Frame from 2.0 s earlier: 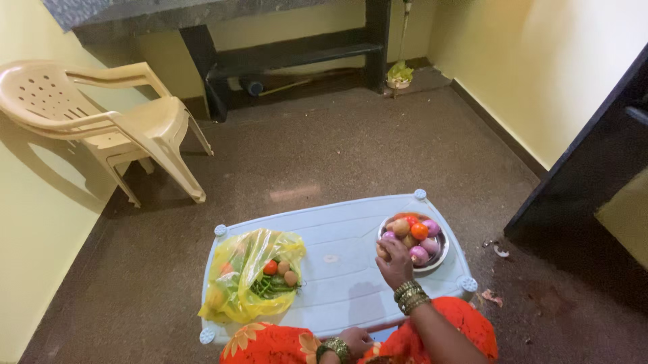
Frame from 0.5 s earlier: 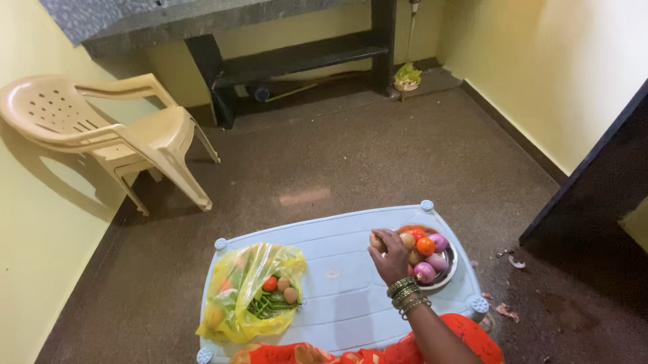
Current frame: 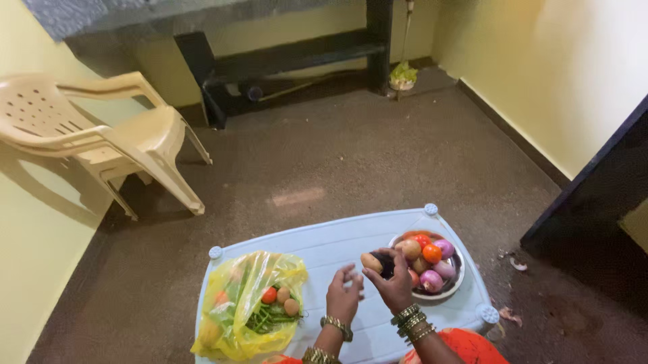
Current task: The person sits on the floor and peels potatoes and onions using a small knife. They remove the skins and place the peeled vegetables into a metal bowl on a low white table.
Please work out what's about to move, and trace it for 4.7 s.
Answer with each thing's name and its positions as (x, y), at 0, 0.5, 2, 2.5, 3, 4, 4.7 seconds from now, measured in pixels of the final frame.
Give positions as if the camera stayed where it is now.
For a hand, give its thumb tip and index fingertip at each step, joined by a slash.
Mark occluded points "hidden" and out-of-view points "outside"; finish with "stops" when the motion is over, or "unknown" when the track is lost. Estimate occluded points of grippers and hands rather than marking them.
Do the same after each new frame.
light brown potato: (372, 263) (356, 269) (366, 274) (354, 270) (363, 278) (361, 283) (361, 284)
small black scrub pad: (385, 262) (368, 267) (376, 272) (362, 278) (368, 272) (367, 277) (367, 278)
right hand: (365, 274)/(380, 252) (367, 277)/(366, 262) (381, 274)/(373, 263) (366, 284)/(358, 274) (375, 275)/(366, 267) (372, 281)/(363, 271) (371, 282)/(363, 272)

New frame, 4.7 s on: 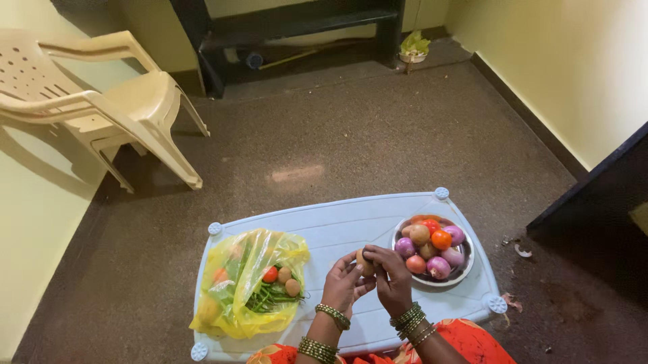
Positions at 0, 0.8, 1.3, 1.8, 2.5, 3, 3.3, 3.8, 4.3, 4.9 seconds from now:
light brown potato: (364, 263) (365, 259) (363, 260) (356, 250) (363, 257) (362, 255) (354, 249) (358, 252) (367, 260) (369, 260)

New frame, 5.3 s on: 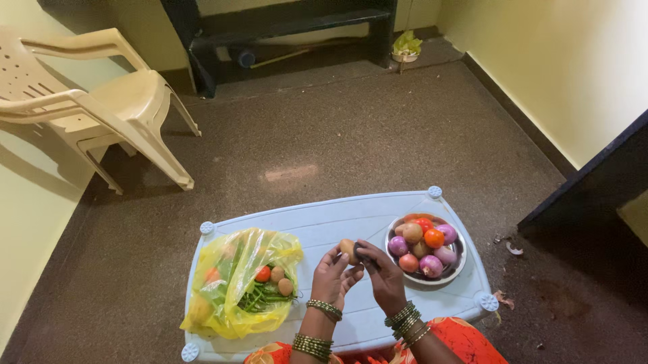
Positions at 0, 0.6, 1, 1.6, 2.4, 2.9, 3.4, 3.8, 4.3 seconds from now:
light brown potato: (348, 250) (355, 254) (363, 256) (343, 251) (358, 261) (344, 255) (351, 264) (356, 264) (361, 265)
small black scrub pad: (360, 253) (363, 254) (377, 254) (354, 256) (369, 257) (353, 259) (357, 256) (364, 257) (371, 259)
left hand: (345, 255)/(344, 246) (353, 259)/(353, 250) (357, 259)/(357, 249) (342, 253)/(341, 247) (353, 258)/(355, 253) (343, 250)/(349, 250) (346, 252)/(355, 251) (352, 255)/(360, 252) (354, 259)/(360, 255)
right hand: (366, 262)/(359, 250) (369, 261)/(361, 251) (381, 252)/(371, 244) (363, 268)/(354, 257) (375, 258)/(364, 246) (361, 269)/(352, 261) (364, 266)/(356, 257) (368, 262)/(359, 253) (372, 259)/(362, 249)

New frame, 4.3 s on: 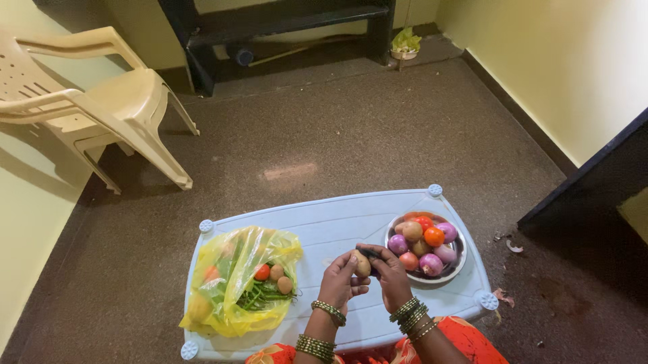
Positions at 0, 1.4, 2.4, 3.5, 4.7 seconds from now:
light brown potato: (360, 263) (356, 261) (358, 259) (343, 252) (354, 258)
small black scrub pad: (371, 257) (365, 258) (371, 258) (350, 258) (366, 257)
left hand: (354, 257)/(360, 253) (353, 259)/(353, 252) (352, 259)/(352, 251) (340, 255)/(346, 249) (353, 263)/(351, 249)
right hand: (372, 257)/(362, 247) (369, 261)/(358, 252) (373, 257)/(366, 248) (361, 268)/(351, 257) (368, 258)/(359, 247)

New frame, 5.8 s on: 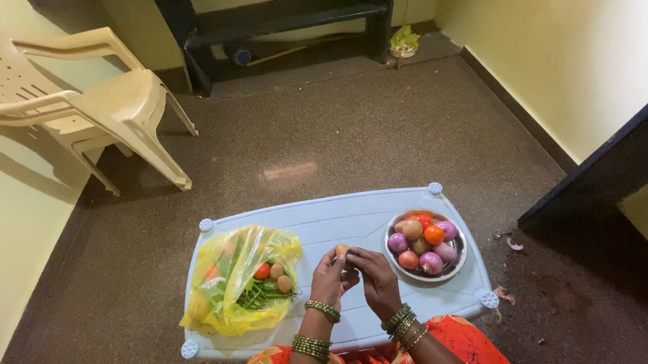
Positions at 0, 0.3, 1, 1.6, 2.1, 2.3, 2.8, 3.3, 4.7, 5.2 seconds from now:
light brown potato: (342, 253) (345, 254) (350, 260) (338, 254) (342, 257) (348, 260) (356, 262) (346, 257) (352, 258) (355, 263)
small black scrub pad: (351, 258) (353, 257) (360, 257) (351, 257) (356, 260) (360, 259) stops
left hand: (341, 255)/(344, 247) (345, 255)/(347, 250) (350, 258)/(350, 250) (339, 253)/(337, 249) (344, 256)/(343, 253) (346, 256)/(345, 254) (352, 259)/(352, 254) (344, 256)/(342, 249) (353, 262)/(348, 252) (358, 267)/(354, 255)

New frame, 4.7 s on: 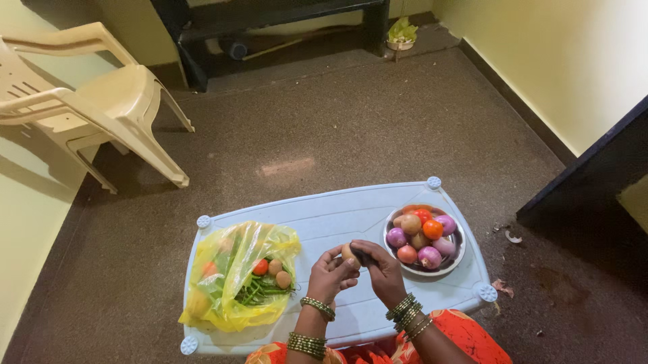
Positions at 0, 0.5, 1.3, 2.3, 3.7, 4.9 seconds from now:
light brown potato: (350, 255) (353, 260) (339, 252) (350, 259) (336, 250) (354, 261)
left hand: (352, 259)/(346, 249) (357, 263)/(352, 251) (340, 253)/(335, 244) (347, 257)/(347, 250) (332, 251)/(329, 241) (358, 265)/(350, 250)

